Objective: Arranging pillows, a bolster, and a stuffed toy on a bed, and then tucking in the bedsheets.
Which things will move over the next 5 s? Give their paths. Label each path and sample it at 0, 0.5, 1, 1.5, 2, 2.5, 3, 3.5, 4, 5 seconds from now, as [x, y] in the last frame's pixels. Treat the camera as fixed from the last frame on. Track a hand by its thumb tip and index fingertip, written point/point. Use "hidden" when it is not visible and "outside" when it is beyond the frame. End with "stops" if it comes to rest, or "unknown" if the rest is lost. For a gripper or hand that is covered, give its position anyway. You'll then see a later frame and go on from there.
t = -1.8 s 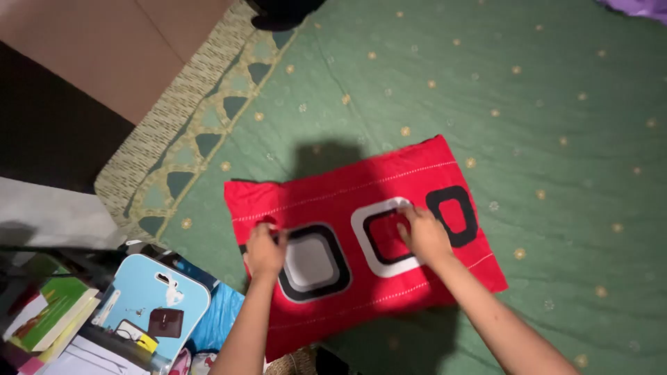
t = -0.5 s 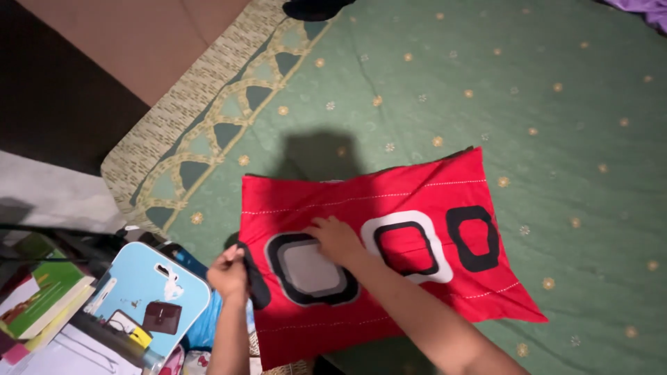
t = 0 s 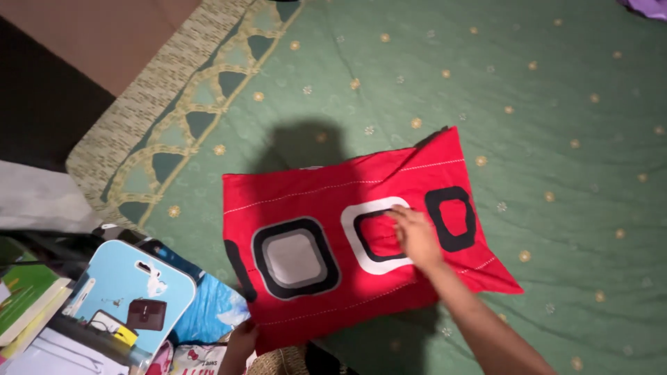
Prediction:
red pillow with square pattern: [352, 245] [354, 236] [360, 242] [364, 236] [360, 232] [361, 235] [332, 178] [215, 55] [215, 65] [206, 51]
left hand: [260, 321]/[260, 313] [238, 305]/[238, 304] [242, 272]/[229, 266] [292, 193]/[290, 181] [285, 184]/[266, 174] [249, 229]/[244, 242] [207, 198]/[210, 208] [101, 117]/[119, 128] [176, 161]/[170, 172] [267, 236]/[263, 241]
right hand: [397, 227]/[387, 212] [460, 240]/[467, 243] [466, 244]/[477, 225] [425, 188]/[421, 188] [444, 178]/[466, 168] [462, 204]/[455, 220] [426, 132]/[434, 149] outside [267, 74]/[300, 51] [382, 165]/[383, 154]

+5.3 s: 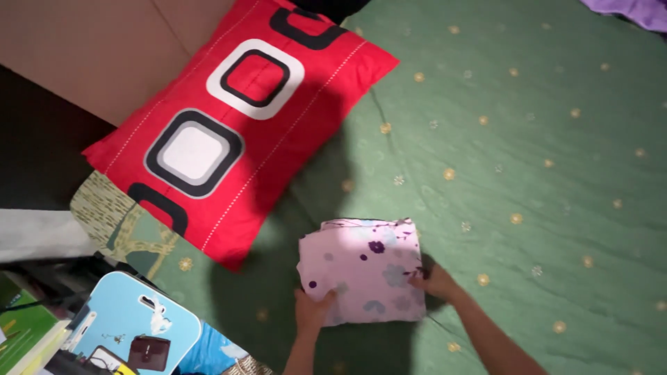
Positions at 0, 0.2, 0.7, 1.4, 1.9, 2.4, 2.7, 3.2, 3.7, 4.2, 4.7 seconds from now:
folded pink floral sheet: [362, 272] [362, 270] [284, 111] [266, 110] [247, 91] stops
left hand: [332, 292]/[311, 285] [329, 284]/[320, 282] [228, 155]/[223, 149] [242, 184]/[235, 173] [213, 350]/[215, 335] outside outside outside outside outside unknown
right hand: [408, 280]/[412, 272] [397, 286]/[401, 281] [346, 88]/[352, 61] [293, 143]/[293, 112] [266, 260]/[269, 239] outside outside outside outside outside unknown

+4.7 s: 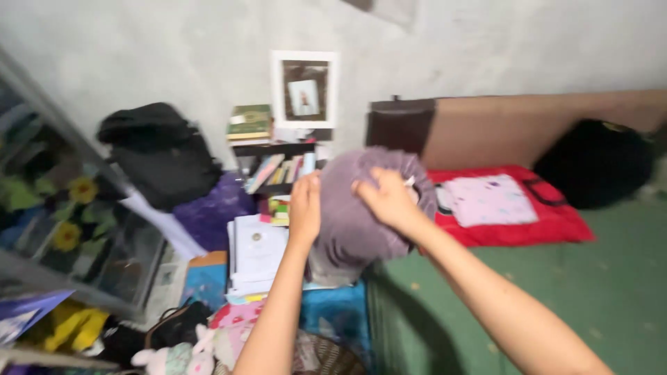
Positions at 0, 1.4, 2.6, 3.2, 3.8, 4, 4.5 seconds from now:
purple floral bolster: [360, 214] [524, 341] [544, 325] [548, 336] [541, 329] [541, 331] [539, 342]
left hand: [313, 180]/[317, 174] [532, 308]/[537, 293] [491, 241]/[490, 240] [450, 259]/[443, 258] [444, 256]/[448, 253] [449, 248]/[447, 251] [449, 273]/[450, 273]
right hand: [357, 185]/[363, 184] [536, 312]/[543, 300] [476, 258]/[486, 253] [497, 277]/[502, 271] [464, 275]/[470, 249] [460, 278]/[459, 257] [440, 306]/[442, 294]

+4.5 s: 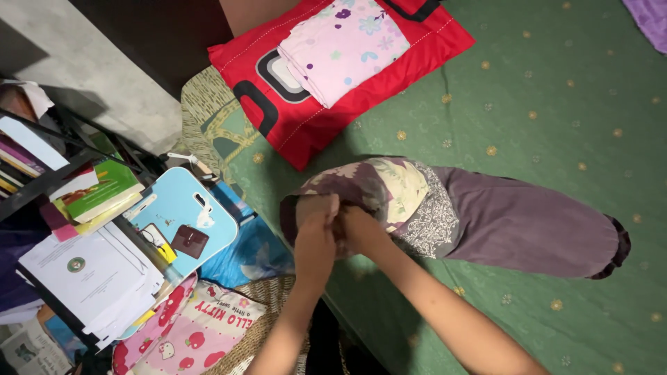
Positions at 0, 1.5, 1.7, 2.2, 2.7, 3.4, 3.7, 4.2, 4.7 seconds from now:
purple floral bolster: [450, 214] [448, 212] [445, 212] [447, 215] [444, 214] [443, 211] [445, 209] [445, 208] [438, 208]
left hand: [329, 225]/[330, 221] [345, 205]/[356, 206] [359, 216]/[358, 219] [351, 237]/[353, 220] [364, 230]/[356, 223] [327, 220]/[323, 222] [315, 220]/[305, 216] [318, 202]/[298, 175] [325, 205]/[309, 176]
right hand: [339, 248]/[336, 229] [369, 231]/[368, 215] [376, 217]/[370, 210] [364, 228]/[364, 216] [375, 227]/[367, 227] [350, 233]/[347, 222] [323, 260]/[314, 241] [363, 231]/[360, 200] [424, 228]/[420, 202]

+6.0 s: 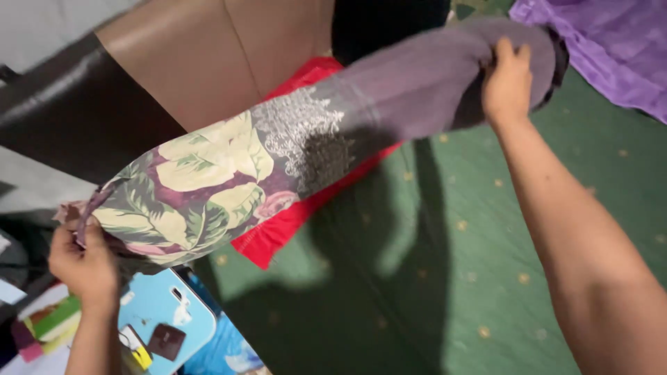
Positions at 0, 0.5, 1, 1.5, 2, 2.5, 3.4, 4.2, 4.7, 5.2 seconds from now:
purple floral bolster: [323, 133] [311, 135] [318, 130] [314, 82] stops
left hand: [91, 220]/[92, 226] [228, 193]/[205, 158] [204, 211]/[190, 172] [256, 265]/[228, 252] outside outside outside outside outside outside
right hand: [485, 63]/[494, 51] [275, 126]/[272, 105] [293, 145]/[288, 120] [307, 208]/[307, 184] [171, 341]/[180, 333] outside outside outside unknown

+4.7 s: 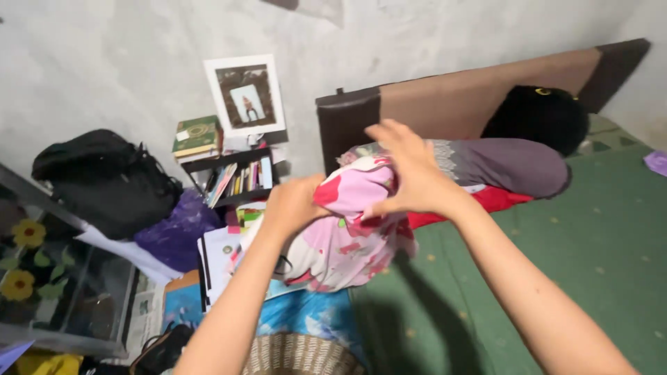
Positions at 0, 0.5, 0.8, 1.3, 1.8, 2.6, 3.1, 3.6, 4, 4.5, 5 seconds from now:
pink Hello Kitty pillow: [339, 229] [352, 263] [353, 243] [315, 248] [417, 226] [445, 154] [433, 181] [445, 185] [452, 181] [452, 181] hidden
left hand: [339, 205]/[320, 191] [301, 249]/[302, 222] [287, 224]/[288, 209] [254, 222]/[263, 215] [407, 114]/[420, 111] [382, 122]/[386, 121] [383, 175]/[378, 173] [408, 165]/[393, 156] [397, 182]/[391, 184] [320, 287]/[315, 292] [212, 360]/[211, 364]
right hand: [370, 191]/[385, 125] [372, 188]/[372, 179] [377, 208]/[384, 179] [362, 249]/[359, 232] [502, 166]/[514, 147] [411, 160]/[413, 143] [463, 186]/[472, 197] [484, 169]/[481, 175] [439, 170]/[454, 153] [424, 248]/[419, 245] [293, 255]/[293, 255]

